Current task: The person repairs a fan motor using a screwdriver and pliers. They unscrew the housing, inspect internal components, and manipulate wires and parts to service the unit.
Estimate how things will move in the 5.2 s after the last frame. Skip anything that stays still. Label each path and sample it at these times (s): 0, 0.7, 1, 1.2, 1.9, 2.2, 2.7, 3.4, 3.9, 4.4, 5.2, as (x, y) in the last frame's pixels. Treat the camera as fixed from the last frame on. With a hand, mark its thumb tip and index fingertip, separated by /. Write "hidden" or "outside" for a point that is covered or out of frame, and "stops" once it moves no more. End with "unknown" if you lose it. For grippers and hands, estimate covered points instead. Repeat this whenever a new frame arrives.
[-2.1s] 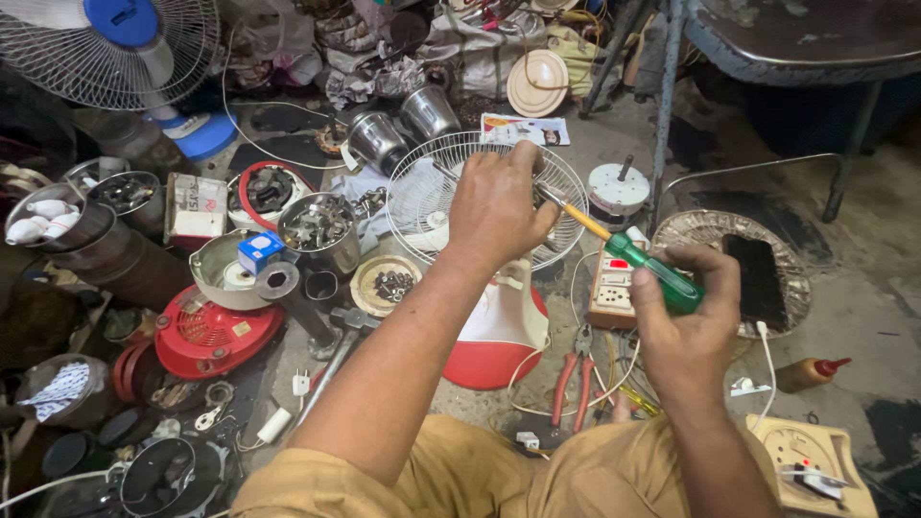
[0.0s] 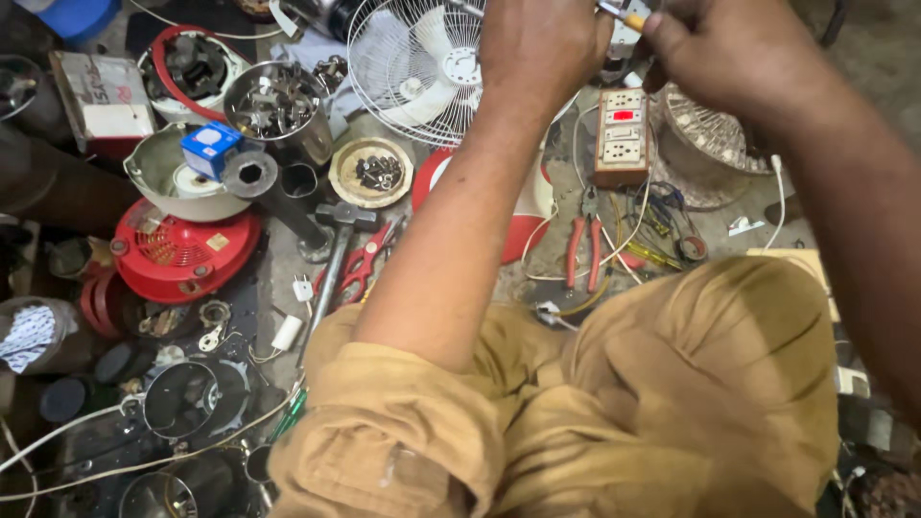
green-handled screwdriver with yellow shaft: (651, 29) (688, 30) (696, 38) (667, 31) (676, 107) (664, 96) (654, 95) (666, 83) (668, 76) (656, 68) (641, 33)
right hand: (643, 20)/(643, 24) (649, 29)/(642, 5) (646, 33)/(639, 1) (648, 48)/(641, 24) (686, 140)/(695, 84) (678, 130)/(681, 86) (671, 118)/(665, 88) (688, 93)/(680, 75) (667, 94)/(675, 58) (642, 67)/(655, 51) (600, 6)/outside

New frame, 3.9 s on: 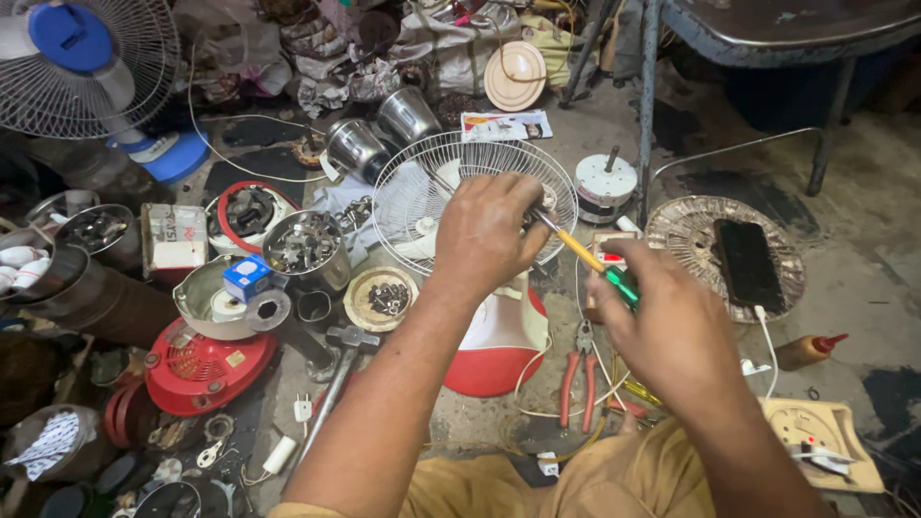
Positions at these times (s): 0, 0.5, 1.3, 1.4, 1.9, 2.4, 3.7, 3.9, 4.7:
green-handled screwdriver with yellow shaft: (602, 269) (595, 259) (580, 232) (564, 227) (569, 238) stops
left hand: (545, 222)/(534, 199) (545, 222)/(530, 200) (540, 224)/(523, 175) (535, 220)/(524, 188) (536, 217)/(525, 198) (534, 209)/(523, 196) (538, 209)/(523, 185) stops
right hand: (601, 285)/(607, 255) (583, 258)/(594, 245) (545, 213)/(555, 199) (535, 207)/(545, 196) (537, 203)/(546, 200) stops

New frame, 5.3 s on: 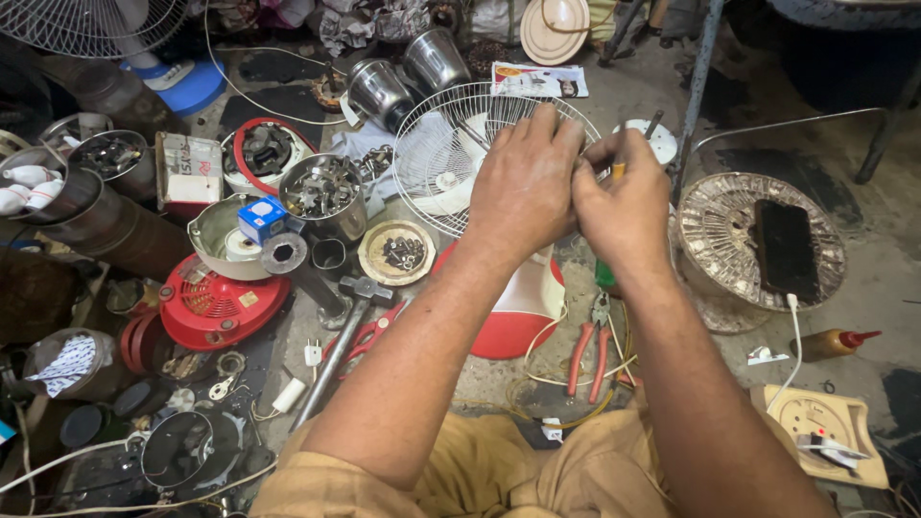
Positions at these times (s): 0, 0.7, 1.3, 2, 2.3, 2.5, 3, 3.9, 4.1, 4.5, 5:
green-handled screwdriver with yellow shaft: (613, 201) (691, 267) (595, 329) (592, 304) (577, 287) (576, 289) (571, 290) (570, 294) (567, 293) stops
metal fan motor with copper windings: (547, 173) (551, 170) (548, 170) (527, 183) stops
left hand: (581, 169)/(573, 140) (592, 187)/(567, 141) (583, 164)/(561, 150) (562, 154)/(558, 152) (558, 152)/(556, 149) (556, 151)/(554, 149) (555, 154)/(555, 149) (564, 152)/(559, 149) stops
right hand: (586, 159)/(595, 159) (660, 233)/(673, 229) (585, 298)/(584, 301) (594, 315)/(592, 281) (585, 300)/(579, 268) (582, 301)/(576, 269) (579, 303)/(566, 272) (583, 288)/(562, 269) (586, 286)/(559, 278) (579, 275)/(549, 276) (565, 268)/(542, 277)

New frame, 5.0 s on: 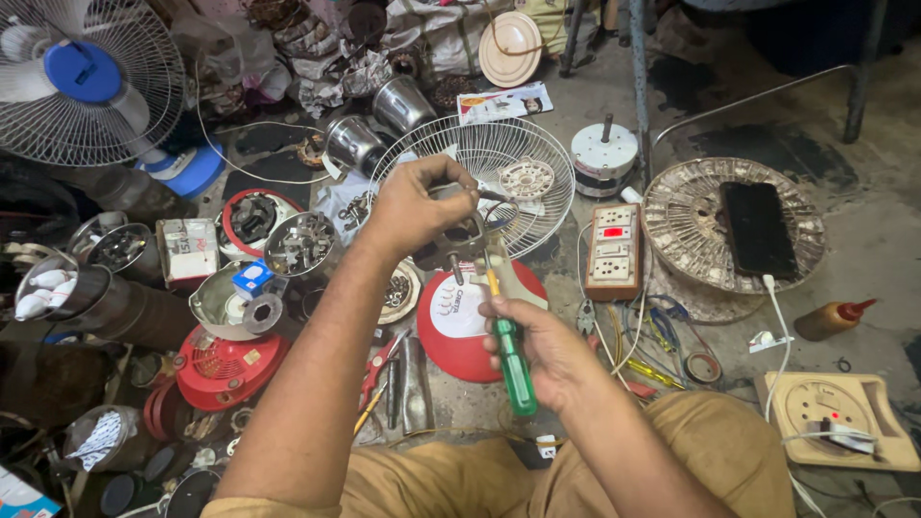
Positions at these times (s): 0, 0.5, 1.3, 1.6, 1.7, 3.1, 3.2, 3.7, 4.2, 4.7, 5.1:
green-handled screwdriver with yellow shaft: (504, 325) (500, 325) (507, 305) (504, 306) (502, 306) (497, 305) (498, 303) (510, 313) stops
right hand: (501, 300)/(486, 311) (497, 283)/(482, 294) (490, 241)/(483, 259) (489, 254)/(488, 257) (490, 251)/(490, 255) (491, 250)/(483, 255) (488, 250)/(484, 252) (495, 253)/(496, 260) (498, 251)/(487, 256) stops

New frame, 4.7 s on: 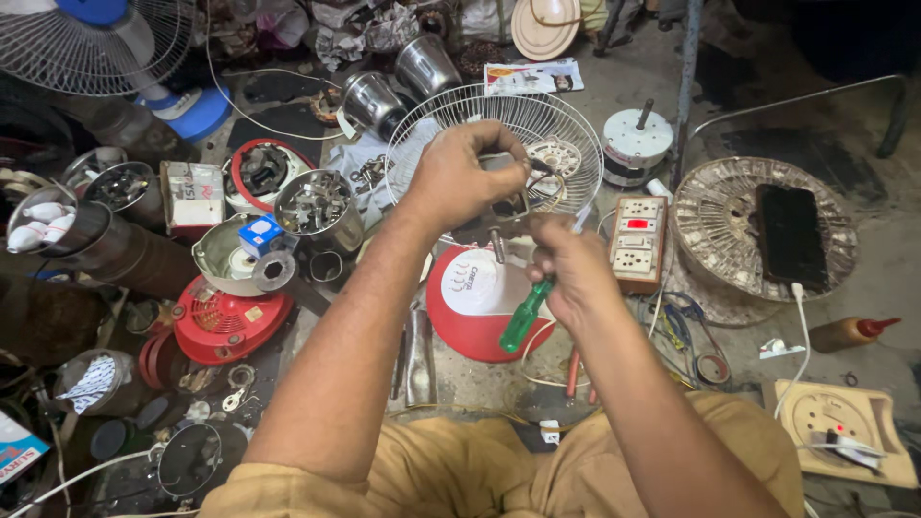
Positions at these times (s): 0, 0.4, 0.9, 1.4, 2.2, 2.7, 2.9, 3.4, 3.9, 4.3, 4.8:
green-handled screwdriver with yellow shaft: (545, 283) (539, 287) (541, 282) (542, 287) (542, 286) (545, 285) (546, 283) (550, 286) (635, 319) (622, 347) (576, 382)
metal fan motor with copper windings: (489, 203) (490, 206) (489, 204) (488, 203) (486, 201) (489, 200) (488, 198) (493, 198) (500, 193) (501, 201) (501, 179)
left hand: (520, 175)/(518, 165) (520, 175)/(516, 166) (520, 175)/(516, 166) (516, 173)/(513, 164) (516, 173)/(513, 164) (518, 173)/(513, 164) (519, 170)/(514, 162) (524, 170)/(519, 157) (527, 164)/(520, 148) (530, 171)/(522, 157) (532, 152)/(522, 136)
right hand: (536, 228)/(537, 226) (533, 225)/(530, 227) (532, 222)/(527, 224) (538, 221)/(533, 225) (533, 227)/(532, 227) (528, 231)/(526, 226) (531, 220)/(533, 224) (536, 222)/(537, 227) (598, 275)/(600, 283) (593, 307)/(598, 318) (574, 354)/(572, 347)

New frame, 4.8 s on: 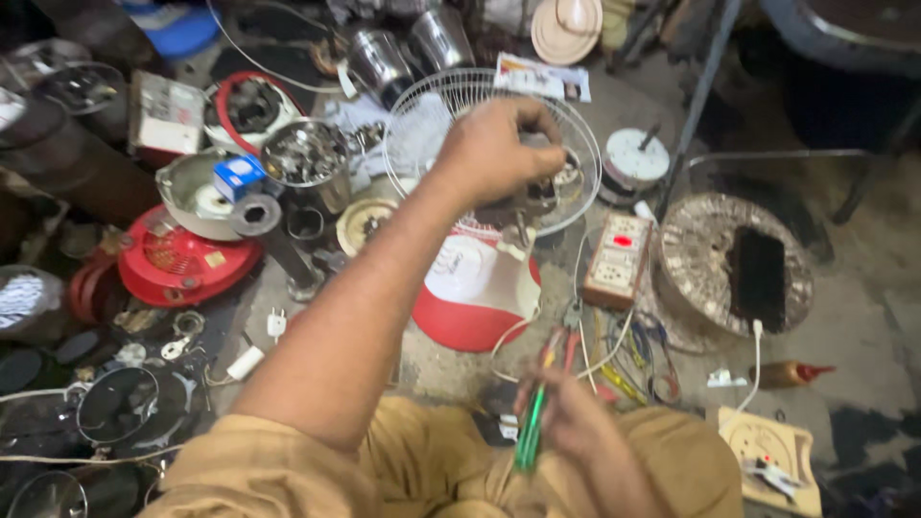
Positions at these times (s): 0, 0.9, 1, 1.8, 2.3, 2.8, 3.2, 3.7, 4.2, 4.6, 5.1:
green-handled screwdriver with yellow shaft: (540, 391) (572, 305) (571, 296) (562, 296) (572, 291) (569, 286) (573, 283) (572, 280) (574, 281) (562, 290) (560, 279)
metal fan motor with copper windings: (520, 181) (532, 179) (528, 178) (535, 181) (538, 186) (535, 183) (536, 183) (536, 179) (538, 179) (530, 187) (526, 184)
left hand: (557, 161)/(548, 143) (491, 215)/(537, 119) (501, 216)/(541, 118) (500, 233)/(545, 126) (511, 227)/(548, 130) (520, 231)/(535, 126) (518, 225)/(533, 127) (508, 221)/(535, 122) (511, 218)/(542, 121) (498, 193)/(564, 124) (496, 207)/(558, 127)
right hand: (542, 364)/(541, 357) (573, 322)/(570, 287) (572, 314)/(569, 279) (565, 315)/(564, 274) (581, 282)/(551, 259) (568, 287)/(548, 256) (566, 283)/(547, 255) (567, 281)/(549, 254) (569, 283)/(553, 245) (574, 287)/(549, 265) (561, 286)/(548, 257)

